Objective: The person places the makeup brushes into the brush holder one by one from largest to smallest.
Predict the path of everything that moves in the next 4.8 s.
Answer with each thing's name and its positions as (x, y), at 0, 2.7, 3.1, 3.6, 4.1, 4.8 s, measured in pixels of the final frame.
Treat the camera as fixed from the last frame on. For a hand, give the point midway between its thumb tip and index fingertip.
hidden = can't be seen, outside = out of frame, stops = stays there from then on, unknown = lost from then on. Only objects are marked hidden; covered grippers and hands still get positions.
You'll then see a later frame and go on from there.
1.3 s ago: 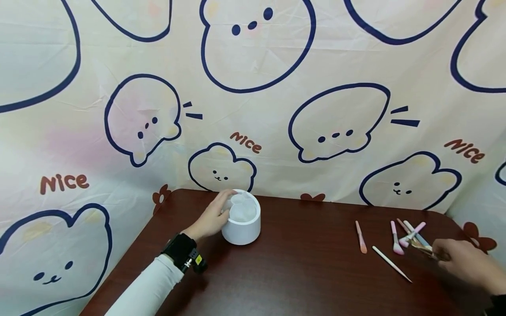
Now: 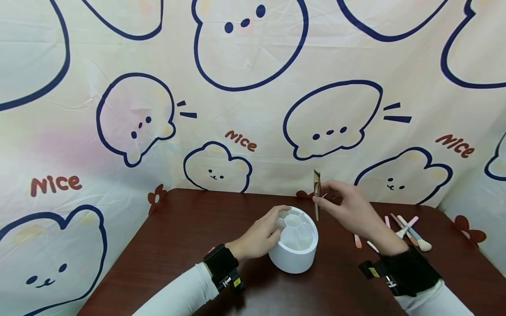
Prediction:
gold makeup brush: (317, 192) (306, 212) stops
blue makeup brush with cream bristles: (414, 233) (398, 241) (389, 226) (349, 201) (316, 202) (307, 211)
right hand: (323, 197) (411, 243) (395, 232) (355, 207) (322, 204) (321, 206)

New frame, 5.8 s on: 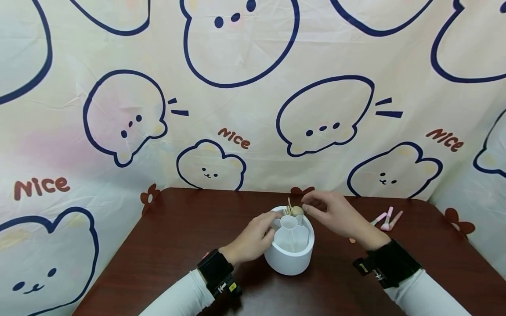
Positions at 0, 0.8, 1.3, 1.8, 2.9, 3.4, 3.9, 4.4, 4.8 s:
pink makeup brush with pink-white bristles: (379, 219) (379, 219) (374, 232) (360, 211) (307, 204) (317, 232) stops
pink makeup brush with angled bristles: (387, 219) (387, 219) (387, 219) (387, 219) (387, 219) (387, 219) (387, 219) (415, 233) (401, 235)
right hand: (311, 206) (373, 216) (376, 231) (364, 216) (316, 200) (321, 201) (385, 206) (419, 231) (403, 236)

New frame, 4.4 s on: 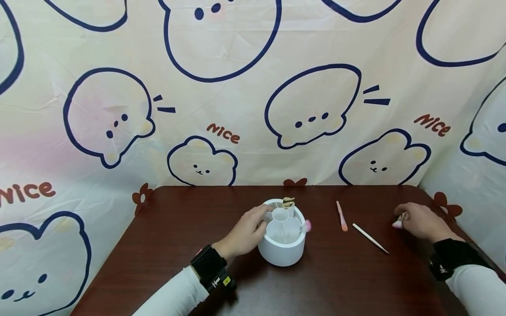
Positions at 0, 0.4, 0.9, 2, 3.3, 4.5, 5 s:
pink makeup brush with angled bristles: (399, 221) (387, 223) (362, 205) (304, 219) stops
tan slim makeup brush: (389, 218) (389, 218) (389, 218) (389, 218) (382, 231) (293, 219) (297, 234)
right hand: (408, 217) (393, 223) (367, 198) (325, 188) (391, 233) (299, 201) (322, 192)

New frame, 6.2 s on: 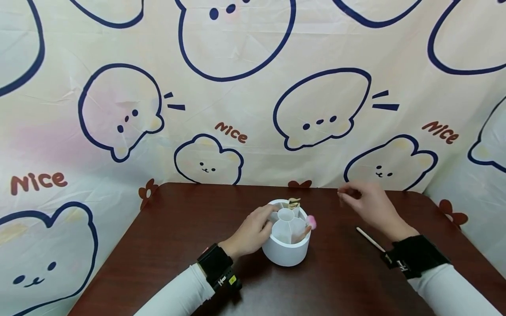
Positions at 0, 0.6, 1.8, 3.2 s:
small peach-pink makeup brush: (341, 197) (303, 209) (300, 232) (300, 232)
thin white makeup brush: (372, 241) (372, 241) (372, 241) (343, 244)
right hand: (346, 195) (316, 198) (377, 217) (351, 248)

